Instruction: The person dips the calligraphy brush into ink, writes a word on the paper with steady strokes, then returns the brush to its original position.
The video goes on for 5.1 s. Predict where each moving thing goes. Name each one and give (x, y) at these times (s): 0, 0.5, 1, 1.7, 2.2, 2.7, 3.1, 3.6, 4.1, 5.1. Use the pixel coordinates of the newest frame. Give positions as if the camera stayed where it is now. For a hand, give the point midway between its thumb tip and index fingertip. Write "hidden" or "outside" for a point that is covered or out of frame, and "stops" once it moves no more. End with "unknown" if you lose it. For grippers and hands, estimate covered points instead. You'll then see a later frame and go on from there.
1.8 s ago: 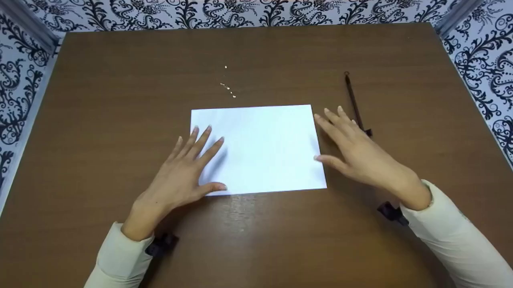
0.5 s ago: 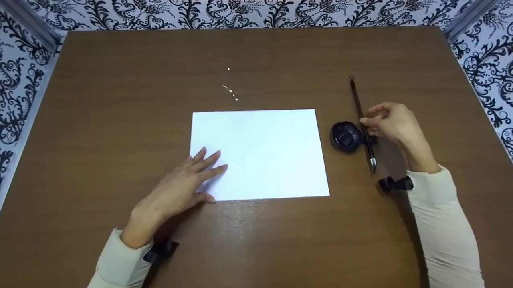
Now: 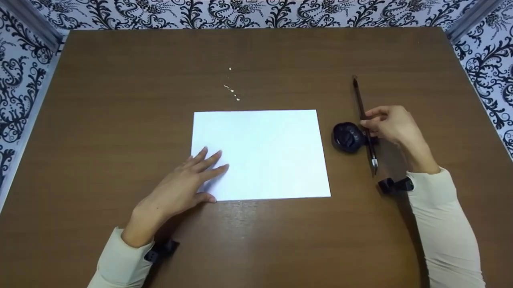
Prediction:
dark calligraphy brush: (366, 126) (394, 84) (382, 85) (374, 90) (391, 87) (317, 66) (256, 64) (235, 70) (232, 78) (226, 85)
right hand: (365, 121) (390, 94) (375, 98) (366, 105) (382, 95) (306, 81) (250, 81) (231, 85) (228, 92) (224, 99)

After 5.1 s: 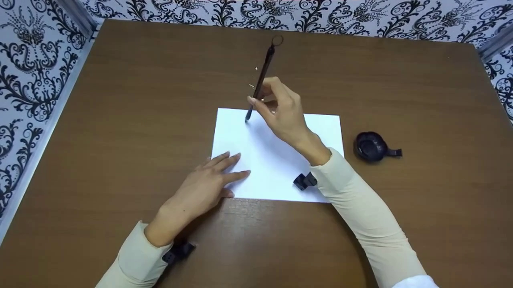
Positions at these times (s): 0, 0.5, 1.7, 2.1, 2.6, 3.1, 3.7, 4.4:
dark calligraphy brush: (260, 83) (255, 87) (268, 75) (266, 79) (264, 81) (263, 80) (261, 81) (258, 86)

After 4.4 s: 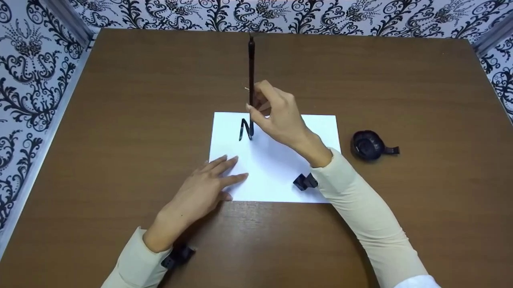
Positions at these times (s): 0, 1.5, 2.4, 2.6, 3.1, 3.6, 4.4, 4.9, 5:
dark calligraphy brush: (252, 89) (260, 81) (287, 68) (299, 77) (291, 90) (288, 92) stops
right hand: (250, 102) (256, 94) (278, 80) (288, 87) (281, 98) (279, 99) (279, 101) stops

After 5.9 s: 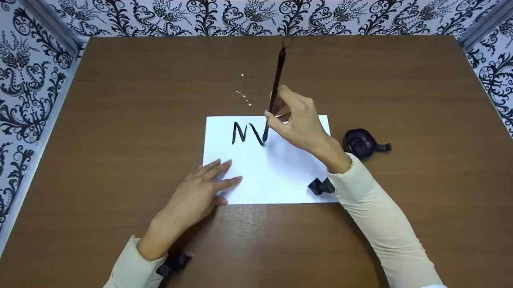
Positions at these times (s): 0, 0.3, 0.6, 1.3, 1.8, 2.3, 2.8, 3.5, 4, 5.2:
dark calligraphy brush: (274, 94) (277, 93) (277, 93) (281, 91) (303, 77) (309, 83) (303, 87) (297, 90) (294, 91) (286, 97)
right hand: (270, 109) (273, 107) (274, 105) (276, 102) (294, 88) (300, 94) (294, 97) (289, 101) (286, 105) (282, 111)

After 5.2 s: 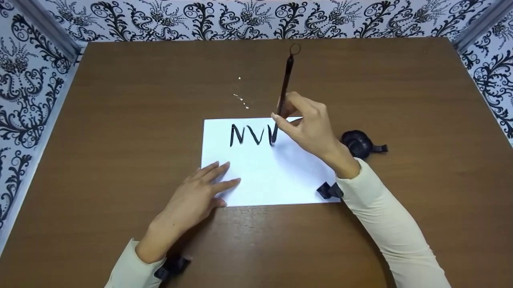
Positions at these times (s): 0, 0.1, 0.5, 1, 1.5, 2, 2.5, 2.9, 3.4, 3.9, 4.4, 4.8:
dark calligraphy brush: (282, 99) (282, 100) (291, 94) (304, 86) (299, 90) (297, 91) (296, 91) (293, 92) (291, 95) (301, 89) (298, 91) (298, 91)
right hand: (278, 114) (278, 114) (285, 108) (295, 98) (291, 101) (290, 103) (288, 105) (287, 107) (287, 109) (293, 101) stops

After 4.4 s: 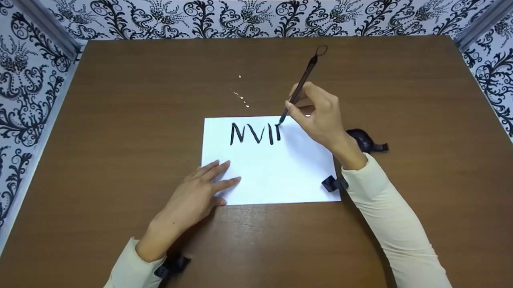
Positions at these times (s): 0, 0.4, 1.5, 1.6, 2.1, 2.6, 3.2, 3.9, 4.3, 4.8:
dark calligraphy brush: (298, 90) (299, 90) (289, 98) (288, 98) (283, 102) (291, 98) (315, 81) (309, 84) (306, 86) (305, 88)
right hand: (290, 102) (292, 102) (288, 112) (286, 112) (282, 116) (286, 112) (307, 95) (303, 97) (300, 99) (301, 102)

